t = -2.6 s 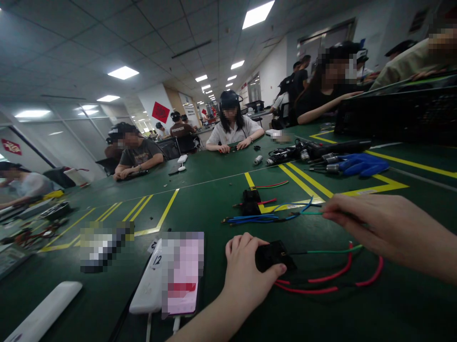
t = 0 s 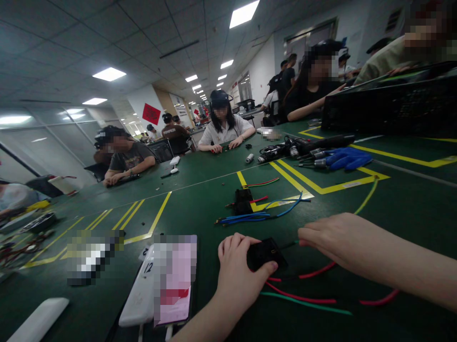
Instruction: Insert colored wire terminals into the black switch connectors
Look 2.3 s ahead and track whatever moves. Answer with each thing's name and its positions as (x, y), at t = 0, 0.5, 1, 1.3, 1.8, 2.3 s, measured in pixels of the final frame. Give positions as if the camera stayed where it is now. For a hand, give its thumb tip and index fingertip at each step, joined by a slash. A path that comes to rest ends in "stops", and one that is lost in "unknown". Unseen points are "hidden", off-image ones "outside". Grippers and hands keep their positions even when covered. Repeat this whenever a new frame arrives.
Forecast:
yellow-green wire: (355, 214) (353, 223) (351, 226) (351, 215) (351, 217) (350, 220)
right hand: (309, 239)/(305, 252) (306, 240)/(309, 255) (306, 244)/(313, 258) (305, 236)/(306, 248) (304, 239)/(307, 252) (305, 244)/(311, 257)

